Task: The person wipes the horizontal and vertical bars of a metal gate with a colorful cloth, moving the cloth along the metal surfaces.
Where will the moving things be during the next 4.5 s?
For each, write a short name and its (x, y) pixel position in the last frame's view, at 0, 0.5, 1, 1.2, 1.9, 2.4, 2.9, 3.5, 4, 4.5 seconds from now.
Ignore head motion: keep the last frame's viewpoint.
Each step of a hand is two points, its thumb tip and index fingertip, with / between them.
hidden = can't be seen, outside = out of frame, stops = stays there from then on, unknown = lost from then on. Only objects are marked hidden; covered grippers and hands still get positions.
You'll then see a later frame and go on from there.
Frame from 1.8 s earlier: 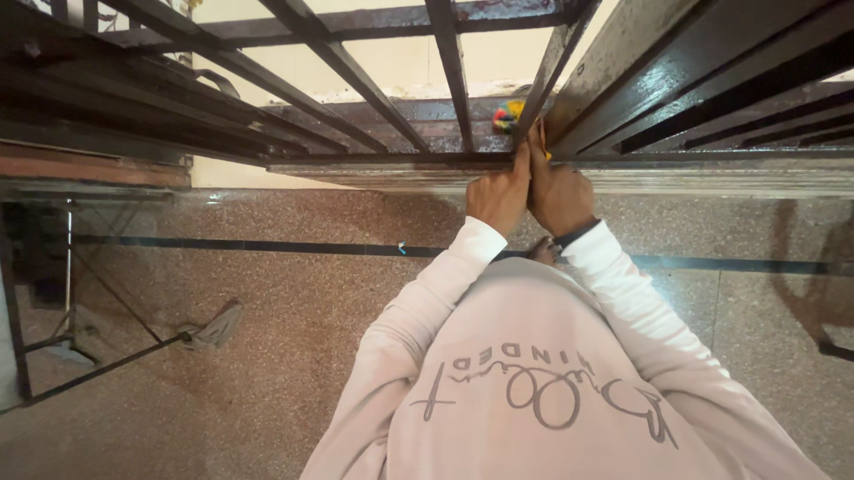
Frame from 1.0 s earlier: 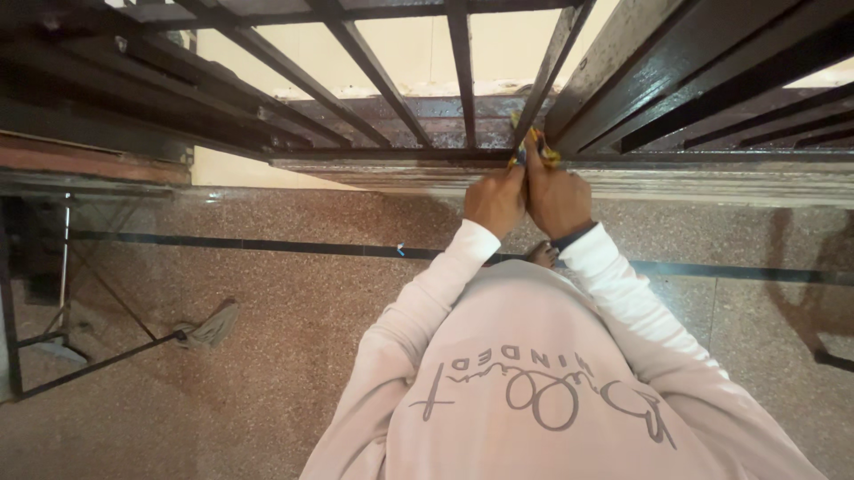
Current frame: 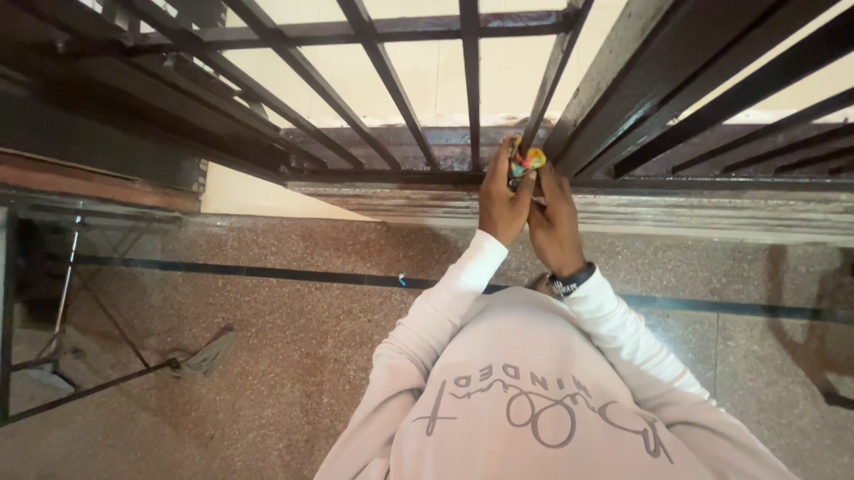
colorful cloth: (523, 159) (545, 107) (540, 96) (528, 90) (531, 53) (525, 83) (516, 129) (526, 169) (560, 60) (573, 46)
left hand: (533, 167)/(509, 129) (544, 131)/(529, 92) (561, 91)/(543, 82) (562, 71)/(535, 74) (589, 29)/(560, 52) (568, 71)/(538, 86) (544, 114)/(526, 123) (560, 143)/(548, 122) (610, 80)/(578, 31) (633, 70)/outside
right hand: (533, 201)/(541, 155) (551, 196)/(567, 123) (606, 192)/(632, 157) (662, 146)/(751, 114) (695, 80)/(688, 90) (680, 83)/(728, 61) (579, 88)/(745, 38) (572, 104)/(714, 49) (662, 106)/(675, 23) (658, 119)/(663, 40)

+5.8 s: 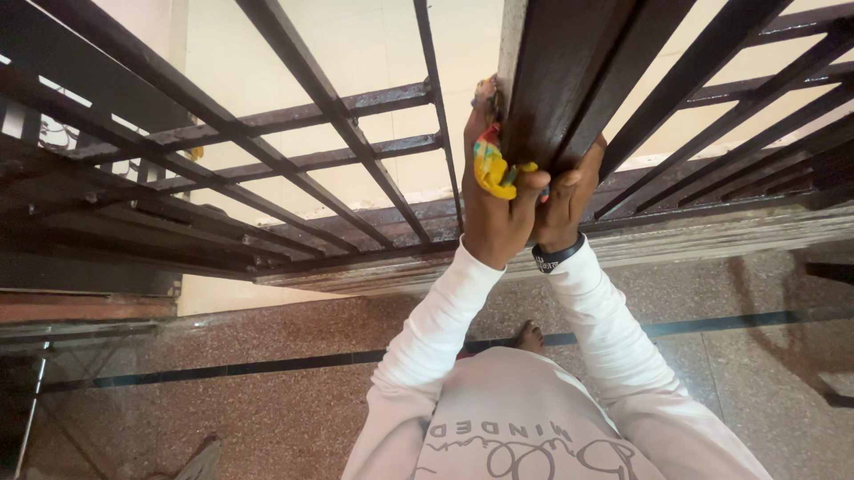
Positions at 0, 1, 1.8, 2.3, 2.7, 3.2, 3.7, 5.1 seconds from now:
colorful cloth: (492, 153) (485, 189) (489, 181) (496, 178) (509, 143) (488, 181) (491, 203) (584, 167)
left hand: (546, 178)/(484, 105) (512, 194)/(489, 166) (524, 188)/(489, 146) (523, 181)/(490, 135) (532, 150)/(491, 92) (516, 182)/(491, 145) (510, 204)/(489, 171) (501, 161)/(499, 90)
right hand: (579, 179)/(580, 112) (581, 167)/(583, 103) (580, 169)/(579, 105) (581, 166)/(577, 105) (583, 167)/(578, 106) (580, 164)/(575, 103) (536, 224)/(570, 167) (567, 183)/(581, 141)

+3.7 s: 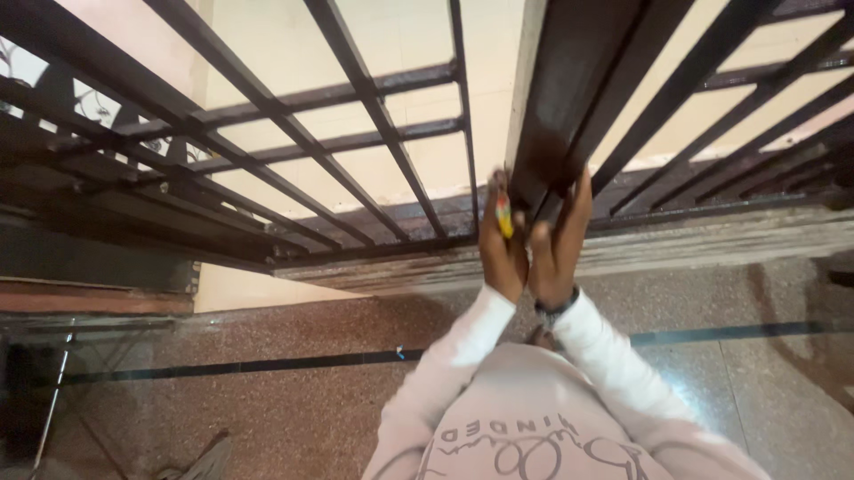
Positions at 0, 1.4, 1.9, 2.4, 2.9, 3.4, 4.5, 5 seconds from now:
colorful cloth: (503, 209) (594, 174) (564, 218) (573, 203) (630, 136) (570, 159) (617, 99) (646, 26)
left hand: (521, 210)/(502, 178) (513, 167)/(512, 100) (520, 170)/(519, 102) (515, 177)/(509, 119) (517, 176)/(513, 121) (522, 171)/(524, 111) (496, 172)/(519, 115) (501, 182)/(523, 121)
right hand: (546, 228)/(580, 174) (577, 189)/(591, 149) (548, 225)/(559, 191) (542, 213)/(568, 169) (594, 168)/(618, 99) (552, 181)/(566, 147) (554, 201)/(523, 131) (567, 153)/(567, 64)

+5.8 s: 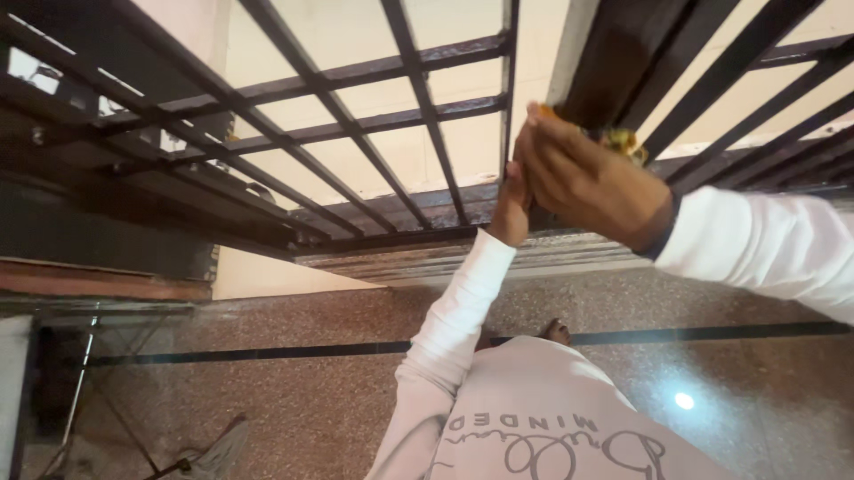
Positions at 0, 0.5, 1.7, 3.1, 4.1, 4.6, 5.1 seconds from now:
colorful cloth: (598, 136) (499, 148) (468, 177) (472, 193) (471, 188) (481, 143) (476, 174)
left hand: (504, 163)/(533, 123) (427, 229)/(430, 200) (385, 175)/(376, 196) (393, 184)/(379, 200) (393, 184)/(379, 197) (387, 181)/(375, 195) (387, 180)/(376, 194)
right hand: (560, 158)/(531, 145) (504, 141)/(496, 121) (457, 169)/(464, 145) (459, 176)/(456, 170) (462, 164)/(458, 163) (456, 122)/(457, 115) (447, 160)/(461, 147)

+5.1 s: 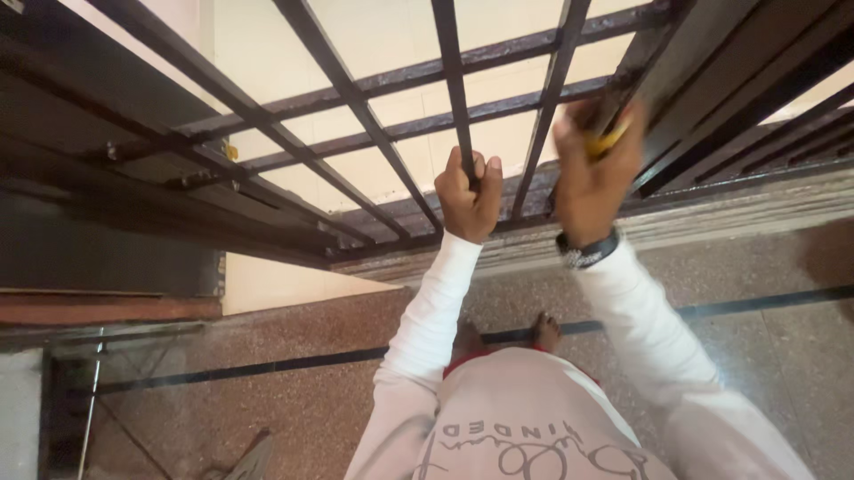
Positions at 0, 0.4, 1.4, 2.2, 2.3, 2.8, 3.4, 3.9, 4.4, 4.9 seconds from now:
colorful cloth: (603, 136) (576, 208) (576, 112) (518, 225) (509, 224) (483, 151) (475, 128) (483, 126) (479, 183) (477, 173)
left hand: (494, 155)/(480, 173) (497, 157)/(485, 170) (471, 179)/(499, 167) (535, 260)/(514, 204) (519, 263)/(502, 212) (510, 147)/(510, 144) (531, 127)/(518, 139) (511, 138)/(503, 131) (505, 176)/(496, 176) (505, 164)/(497, 170)
right hand: (566, 124)/(583, 109) (574, 192)/(593, 160) (519, 120)/(545, 132) (523, 267)/(530, 205) (523, 272)/(520, 209) (564, 133)/(617, 73) (579, 97)/(610, 84) (576, 96)/(607, 90) (574, 100)/(603, 93) (569, 100)/(601, 92)

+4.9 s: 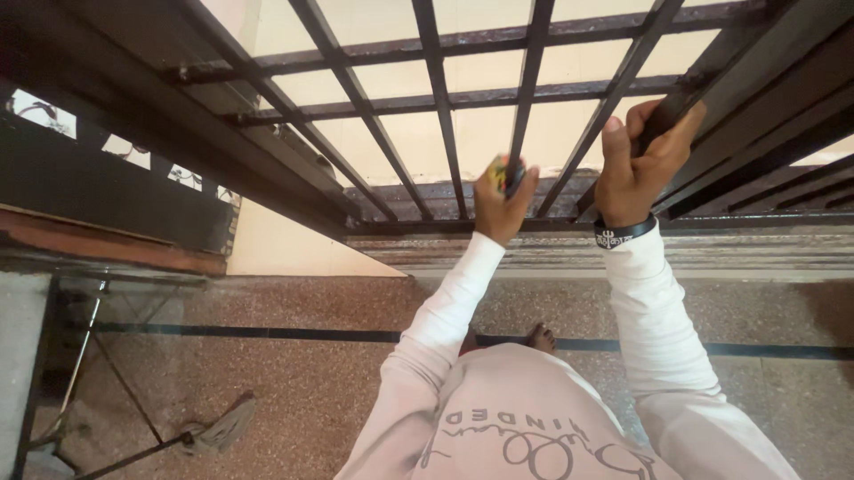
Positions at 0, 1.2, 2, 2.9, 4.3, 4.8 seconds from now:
colorful cloth: (507, 175) (456, 190) (462, 191) (460, 183) (456, 168) (460, 193)
left hand: (536, 171)/(527, 175) (447, 199)/(434, 178) (489, 178)/(479, 184) (489, 175)/(480, 191) (484, 161)/(479, 179) (481, 186)/(478, 205)
right hand: (615, 116)/(647, 114) (625, 124)/(656, 118) (629, 124)/(670, 108) (625, 126)/(656, 122) (624, 125)/(653, 120) (621, 122)/(648, 122)

